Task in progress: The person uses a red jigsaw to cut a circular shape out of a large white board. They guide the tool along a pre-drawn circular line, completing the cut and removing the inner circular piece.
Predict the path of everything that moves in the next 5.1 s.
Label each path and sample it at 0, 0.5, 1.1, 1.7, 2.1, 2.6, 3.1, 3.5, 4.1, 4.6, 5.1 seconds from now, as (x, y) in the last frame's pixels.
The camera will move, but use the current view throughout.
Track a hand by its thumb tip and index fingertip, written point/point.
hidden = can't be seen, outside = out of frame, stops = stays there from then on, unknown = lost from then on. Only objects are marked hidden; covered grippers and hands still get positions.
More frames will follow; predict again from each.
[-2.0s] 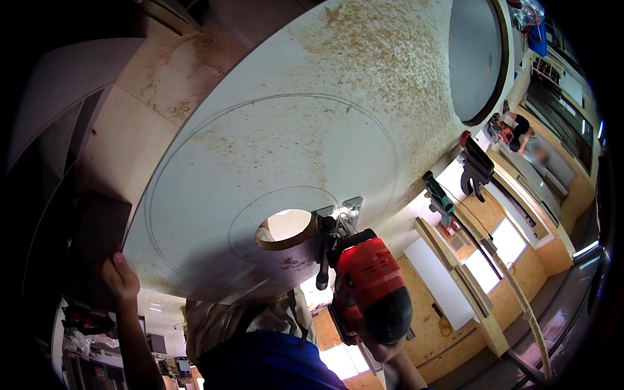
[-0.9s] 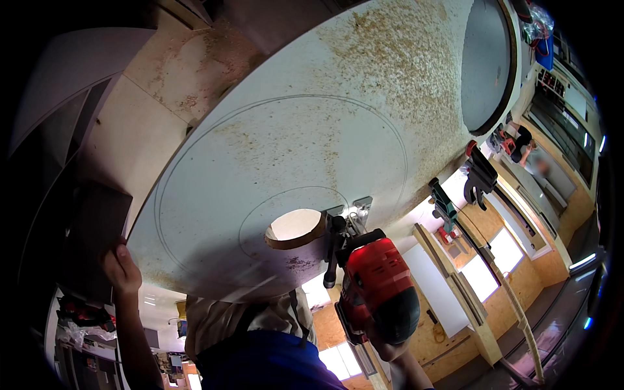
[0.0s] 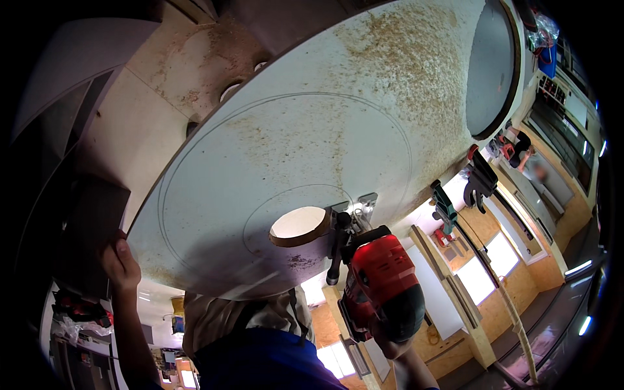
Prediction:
red and black jigsaw: (381, 272) (382, 272) (384, 270) (386, 269) (390, 268) (392, 267) (393, 267) (396, 266) (402, 264) stops
right hand: (375, 325)/(369, 310) (373, 324)/(369, 307) (374, 320)/(371, 303) (376, 314)/(373, 294) (380, 313)/(378, 293) (385, 309)/(383, 288) (385, 305)/(384, 282) (389, 304)/(389, 280) (391, 308)/(392, 285) (392, 309)/(393, 285) (398, 309)/(400, 285)

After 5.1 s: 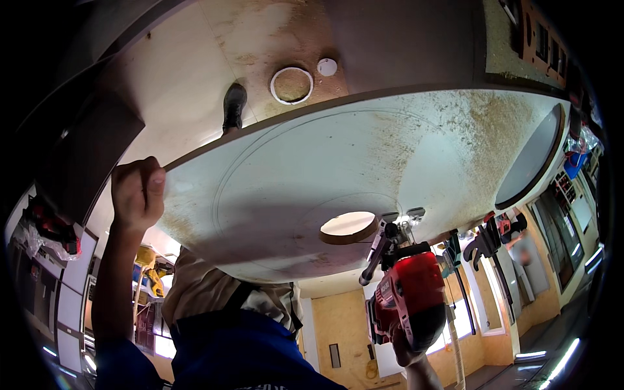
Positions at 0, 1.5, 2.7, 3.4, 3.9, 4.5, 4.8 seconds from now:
red and black jigsaw: (410, 287) (393, 281) (397, 280) (402, 278) stops
left hand: (161, 168)/(152, 184) (140, 175)/(138, 182) (145, 175)/(140, 185) (146, 175)/(142, 184) (150, 176)/(144, 184) stops
right hand: (394, 328)/(401, 307) (385, 339)/(393, 331) (396, 337)/(399, 325) (402, 335)/(406, 326) (402, 333)/(404, 323) stops

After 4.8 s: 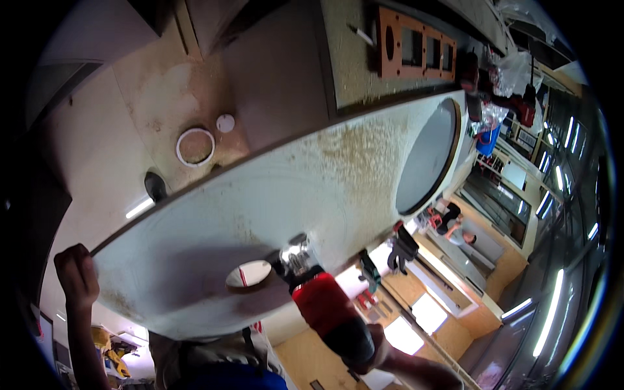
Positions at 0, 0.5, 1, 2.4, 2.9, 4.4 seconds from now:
right hand: (342, 354)/(339, 340) (344, 348)/(338, 335) (350, 351)/(342, 337) (350, 351)/(347, 336) (343, 342)/(341, 326) (345, 337)/(342, 318)

